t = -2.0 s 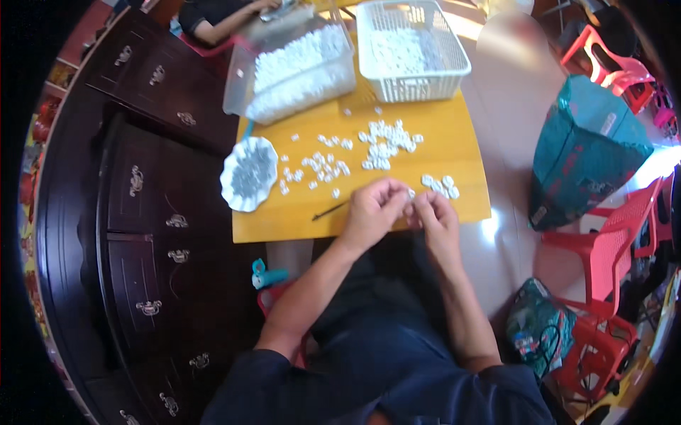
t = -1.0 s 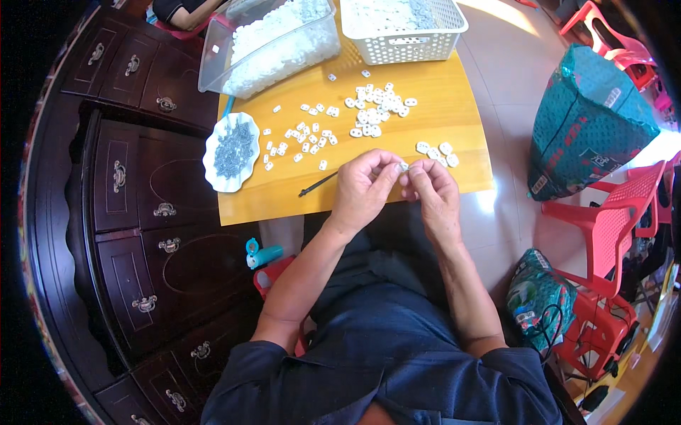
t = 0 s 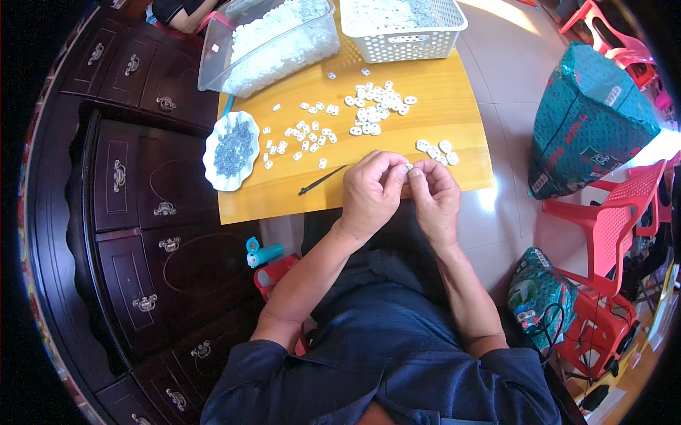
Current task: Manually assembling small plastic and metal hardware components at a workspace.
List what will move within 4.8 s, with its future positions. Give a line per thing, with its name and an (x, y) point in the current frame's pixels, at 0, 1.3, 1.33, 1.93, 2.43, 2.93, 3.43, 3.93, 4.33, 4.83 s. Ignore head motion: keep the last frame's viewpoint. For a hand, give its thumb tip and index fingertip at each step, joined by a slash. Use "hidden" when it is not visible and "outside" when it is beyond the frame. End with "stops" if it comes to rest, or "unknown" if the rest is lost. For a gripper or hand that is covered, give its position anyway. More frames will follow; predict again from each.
small white plastic insert: (409, 167) (409, 166) (410, 166) (418, 163) (424, 160) (418, 163) (409, 167) (407, 167) stops
right hand: (412, 171)/(410, 171) (413, 169)/(414, 163) (414, 169)/(415, 164) (440, 157)/(441, 162) (429, 164)/(428, 156) (422, 163)/(422, 159) (414, 168)/(416, 162) (412, 169)/(413, 163) (413, 169)/(414, 163) (408, 172)/(409, 166)

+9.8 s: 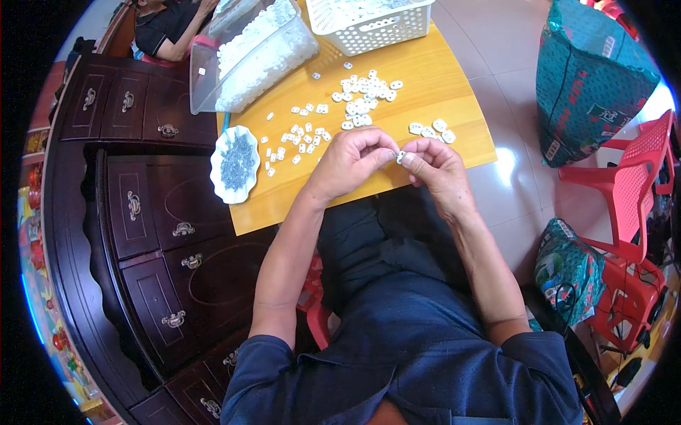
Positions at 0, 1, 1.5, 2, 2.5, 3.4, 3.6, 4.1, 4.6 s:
small white plastic insert: (400, 156) (403, 154) (407, 155) (410, 158) (400, 166) (410, 157) (414, 156) (413, 157) (407, 157)
tiny metal spring: (396, 154) (395, 156) (368, 167) (357, 168) (364, 170) hidden hidden hidden hidden
left hand: (391, 154)/(394, 155) (390, 155)/(391, 158) (360, 164)/(368, 166) (353, 170)/(357, 167) (361, 171)/(364, 168) (280, 162)/(279, 163) (245, 162)/(244, 162) (246, 177)/(246, 177) (240, 173)/(239, 178)
right hand: (404, 156)/(403, 152) (408, 153)/(407, 146) (410, 153)/(407, 150) (411, 156)/(409, 154) (405, 161)/(401, 161) (414, 152)/(410, 149) (419, 152)/(414, 149) (417, 153)/(412, 148) (411, 153)/(407, 150)

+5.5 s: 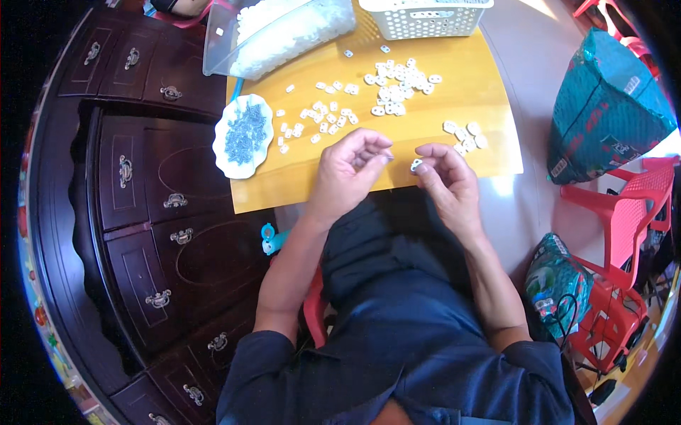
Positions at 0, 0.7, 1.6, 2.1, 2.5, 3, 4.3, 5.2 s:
tiny metal spring: (389, 157) (404, 165) (408, 168) (409, 171) (408, 169) (403, 169) hidden hidden
left hand: (384, 156)/(385, 144) (398, 165)/(397, 144) (403, 164)/(406, 152) (403, 166)/(411, 153) (403, 165)/(410, 153) (394, 165)/(404, 137) (373, 115)/(373, 105) (372, 112)/(371, 105)
right hand: (421, 166)/(419, 153) (417, 168)/(419, 159) (418, 170)/(423, 163) (417, 172)/(421, 167) (416, 172)/(421, 168) (412, 172)/(416, 166) (430, 158)/(428, 151) (430, 160)/(428, 153)

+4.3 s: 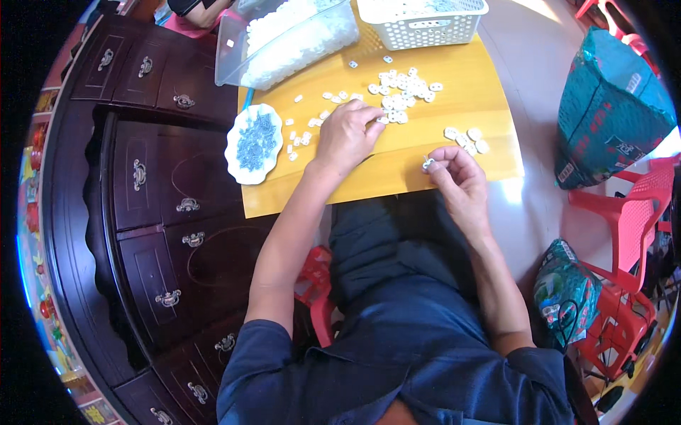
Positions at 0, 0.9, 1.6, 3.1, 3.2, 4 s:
white oval two-hole plastic cover: (382, 119) (378, 117) (379, 125) (408, 161) stops
left hand: (379, 124)/(378, 115) (377, 122)/(376, 115) (379, 131)/(378, 122) (405, 167)/(410, 153) stops

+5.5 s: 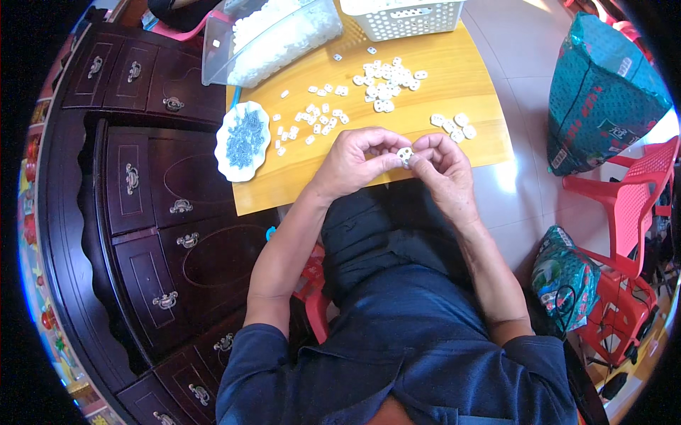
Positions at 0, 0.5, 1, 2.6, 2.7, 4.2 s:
white oval two-hole plastic cover: (404, 154) (406, 153) (414, 151) (422, 148) (420, 149) hidden
left hand: (403, 159)/(408, 148) (406, 158)/(408, 147) (411, 156)/(414, 145) (421, 153)/(422, 139) (421, 154)/(422, 139) (260, 144)/(249, 130)
right hand: (412, 157)/(415, 146) (415, 155)/(420, 146) (422, 151)/(428, 144) (431, 144)/(424, 146) (431, 144)/(424, 146) (470, 120)/(471, 113)

